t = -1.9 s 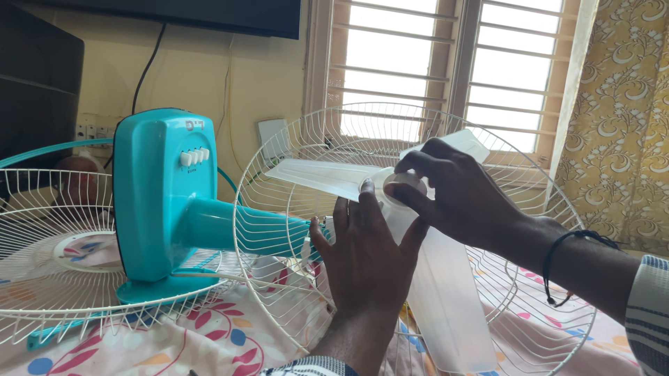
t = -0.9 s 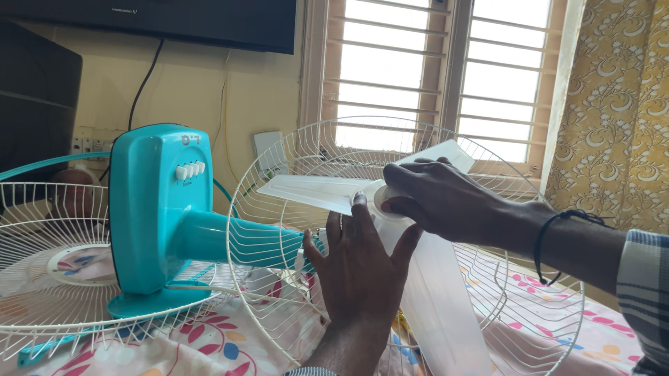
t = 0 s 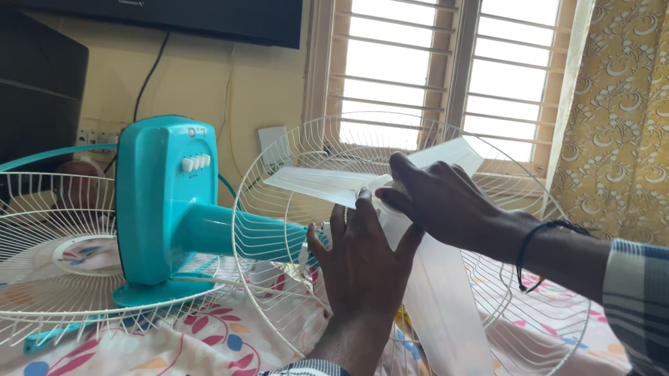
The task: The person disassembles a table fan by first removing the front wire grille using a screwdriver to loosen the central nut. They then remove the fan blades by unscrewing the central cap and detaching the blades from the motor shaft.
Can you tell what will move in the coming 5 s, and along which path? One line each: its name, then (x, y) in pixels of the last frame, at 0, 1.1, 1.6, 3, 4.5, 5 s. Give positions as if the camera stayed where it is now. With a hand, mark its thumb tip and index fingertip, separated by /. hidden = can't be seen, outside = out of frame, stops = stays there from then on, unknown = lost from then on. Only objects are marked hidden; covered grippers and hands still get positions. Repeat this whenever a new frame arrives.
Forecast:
right hand: (377, 192)/(397, 178) (386, 186)/(429, 196) (380, 192)/(402, 178) (378, 192)/(425, 206) (386, 198)/(399, 183) (383, 182)/(396, 171)

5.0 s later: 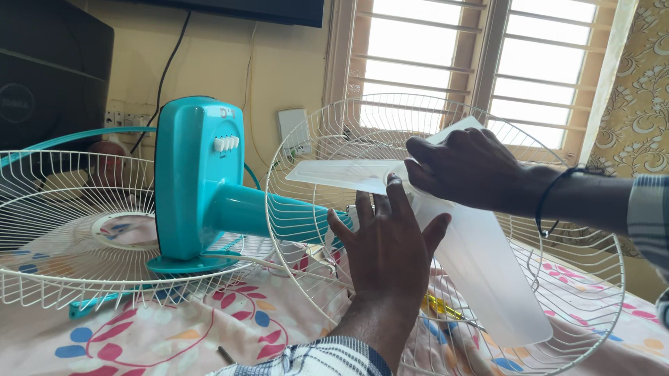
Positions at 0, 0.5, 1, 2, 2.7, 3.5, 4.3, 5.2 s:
left hand: (446, 217)/(389, 181) (447, 221)/(391, 181) (447, 222)/(391, 180) (449, 221)/(389, 187) (457, 226)/(377, 179) (432, 240)/(387, 189) (407, 181)/(378, 190) (433, 193)/(415, 209)
right hand: (413, 170)/(426, 159) (412, 183)/(432, 164) (416, 186)/(438, 175) (438, 204)/(446, 159) (452, 208)/(440, 166) (463, 191)/(455, 162) (466, 175)/(507, 158) (473, 161)/(463, 143)

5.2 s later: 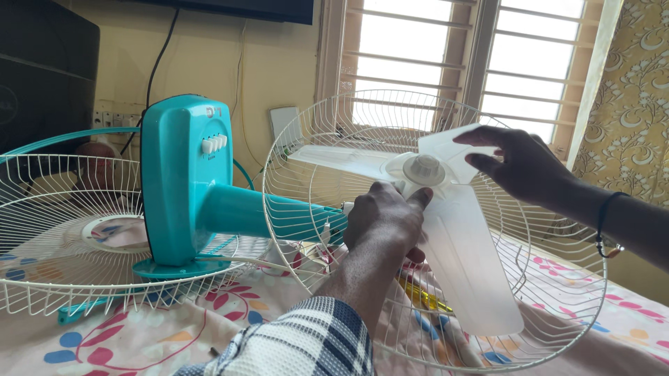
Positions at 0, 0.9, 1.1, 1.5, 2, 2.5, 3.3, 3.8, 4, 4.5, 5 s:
round white blade cap: (424, 170) (420, 181) (418, 183) (423, 176) stops
left hand: (423, 191)/(406, 208) (426, 199)/(401, 220) (425, 201)/(402, 223) (428, 197)/(400, 222) (431, 200)/(411, 215) (430, 199)/(410, 220) (427, 201)/(410, 210) (430, 200)/(415, 217) (431, 202)/(416, 216) (429, 203)/(413, 213) (430, 202)/(417, 220)
right hand: (463, 159)/(453, 142) (415, 186)/(422, 170) (406, 179)/(437, 171) (408, 162)/(443, 185) (434, 180)/(410, 155) (428, 181)/(423, 165) (431, 176)/(404, 161) (415, 174)/(418, 166) (412, 170)/(438, 172) (440, 191)/(407, 170) (423, 176)/(417, 171)

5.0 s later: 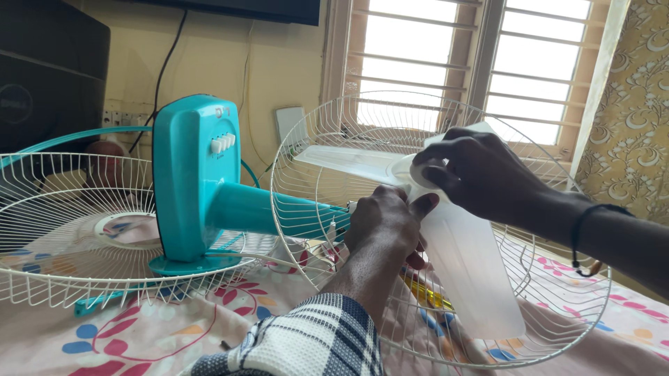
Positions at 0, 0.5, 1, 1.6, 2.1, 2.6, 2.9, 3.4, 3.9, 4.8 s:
right hand: (427, 173)/(421, 168) (437, 162)/(447, 139) (442, 187)/(414, 173) (418, 165)/(443, 170) (457, 196)/(402, 185) (419, 172)/(435, 166) (424, 167)/(452, 172) (452, 184)/(413, 174) (415, 173)/(434, 161) (445, 187)/(419, 180)

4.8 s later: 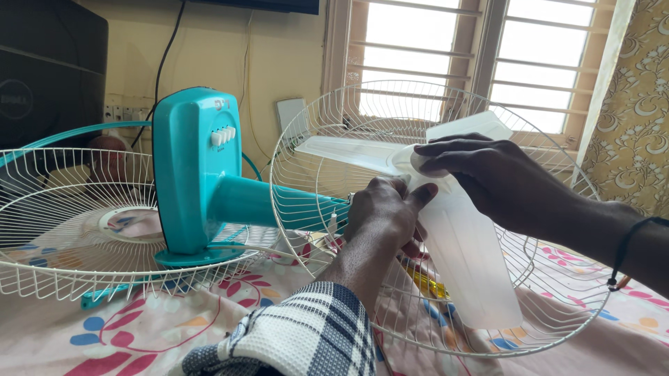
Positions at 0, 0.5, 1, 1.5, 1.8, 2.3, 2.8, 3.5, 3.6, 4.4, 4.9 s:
left hand: (431, 188)/(419, 200) (438, 191)/(408, 205) (434, 194)/(403, 202) (435, 197)/(407, 199) stops
right hand: (449, 175)/(421, 168) (430, 162)/(419, 156) (426, 155)/(427, 148) (418, 155)/(441, 150) (416, 152)/(456, 154) (427, 164)/(462, 142) (443, 171)/(415, 159) (431, 161)/(423, 156) (427, 163)/(426, 154) (450, 141)/(472, 147) (465, 181)/(429, 151)

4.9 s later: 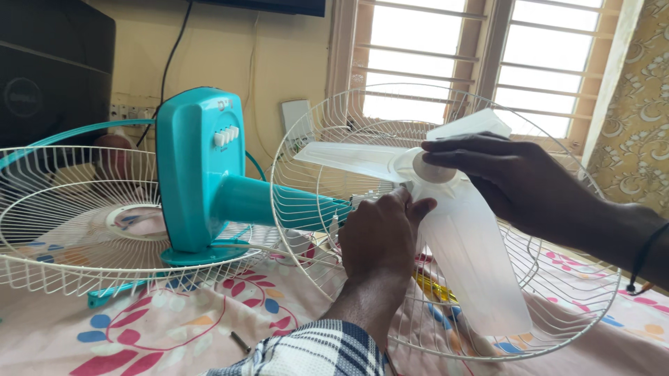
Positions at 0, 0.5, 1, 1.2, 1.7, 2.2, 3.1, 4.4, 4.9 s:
round white blade cap: (434, 167) (432, 165) (432, 164) (433, 166) (437, 163) (435, 163) (434, 159) (440, 168) (469, 158)
right hand: (464, 182)/(429, 153) (445, 173)/(428, 160) (421, 159)/(435, 150) (438, 166)/(442, 152) (470, 153)/(438, 137) (448, 168)/(430, 154) (452, 160)/(432, 139) (430, 162)/(450, 157) (473, 152)/(476, 157)

